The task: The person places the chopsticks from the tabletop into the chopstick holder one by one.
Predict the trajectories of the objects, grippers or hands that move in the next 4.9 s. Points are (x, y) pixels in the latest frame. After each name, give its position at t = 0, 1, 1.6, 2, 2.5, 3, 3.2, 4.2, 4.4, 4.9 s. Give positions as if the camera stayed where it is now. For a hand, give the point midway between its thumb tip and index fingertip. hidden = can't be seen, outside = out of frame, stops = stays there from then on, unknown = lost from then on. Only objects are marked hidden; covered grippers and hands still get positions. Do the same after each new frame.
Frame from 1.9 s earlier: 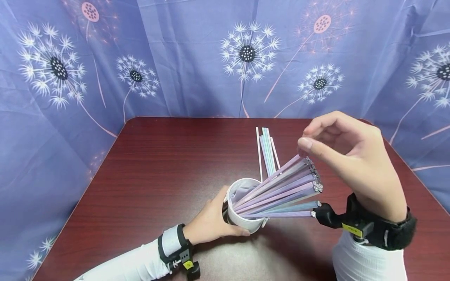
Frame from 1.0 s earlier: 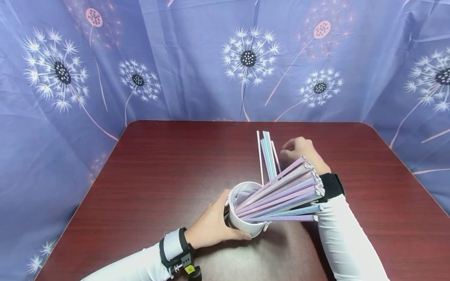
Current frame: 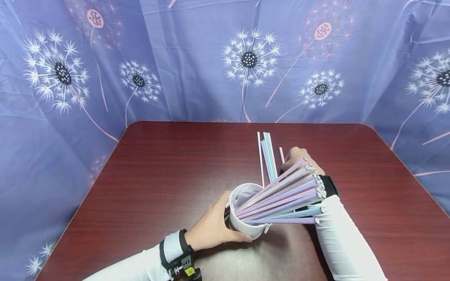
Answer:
pink chopstick: (283, 161) (300, 143) (336, 125) (324, 149) (278, 186) hidden hidden hidden hidden hidden
white chopstick: (274, 159) (274, 159) (274, 159) (274, 159) (274, 159) (274, 159) (274, 159) (275, 159) (283, 158) (286, 160)
right hand: (289, 169) (302, 137) (335, 122) (320, 153) (294, 174) (305, 157) (306, 142) (274, 158) (280, 158) (291, 167)

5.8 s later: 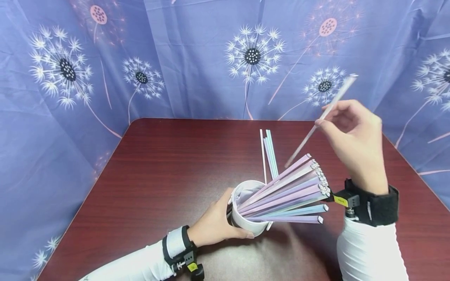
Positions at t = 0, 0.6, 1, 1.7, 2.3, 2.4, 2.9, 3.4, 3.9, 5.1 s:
white chopstick: (319, 123) (302, 165) (276, 184) hidden hidden hidden hidden hidden hidden hidden
blue chopstick: (274, 157) (274, 157) (274, 157) (274, 157) (283, 155) (284, 156) (285, 155) (291, 153) (296, 151) (299, 169)
right hand: (323, 117) (309, 163) (299, 166) (283, 143) (284, 155) (286, 156) (283, 158) unknown

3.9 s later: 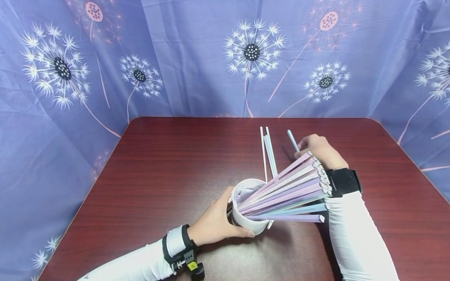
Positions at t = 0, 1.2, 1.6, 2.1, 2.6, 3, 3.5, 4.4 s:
blue chopstick: (297, 149) (301, 168) (279, 187) hidden hidden hidden hidden hidden
green chopstick: (272, 154) (272, 154) (272, 154) (272, 154) (274, 153) (284, 156) (285, 156) (342, 110)
right hand: (299, 154) (312, 165) (313, 162) (294, 127) (275, 152) (286, 155) (289, 162) (342, 111)

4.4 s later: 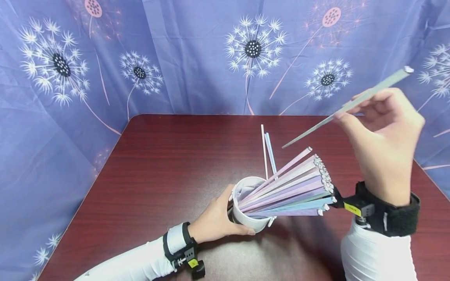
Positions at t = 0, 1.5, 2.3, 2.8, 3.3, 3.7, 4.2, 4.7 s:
green chopstick: (346, 108) (277, 178) hidden hidden hidden hidden hidden hidden
blue chopstick: (272, 155) (272, 155) (282, 157) (291, 148) (332, 139) (275, 175) (280, 182) hidden
right hand: (345, 109) (284, 142) (280, 154) (294, 148) (362, 119) (299, 150) (309, 116) (270, 158)

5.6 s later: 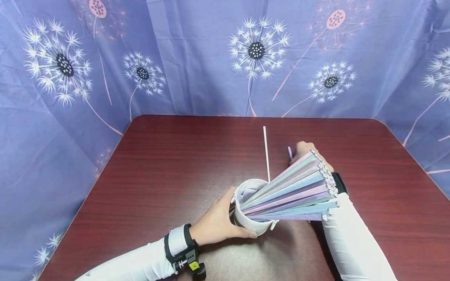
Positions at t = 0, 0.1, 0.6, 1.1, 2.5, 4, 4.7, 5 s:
purple chopstick: (291, 157) (291, 157) (305, 144) (336, 120) hidden hidden hidden hidden
white chopstick: (266, 154) (266, 154) (266, 154) (266, 154) (266, 154) (281, 160) (308, 137) (348, 115)
right hand: (297, 164) (296, 165) (305, 145) (340, 112) (301, 127) (285, 166) (311, 126) (369, 103)

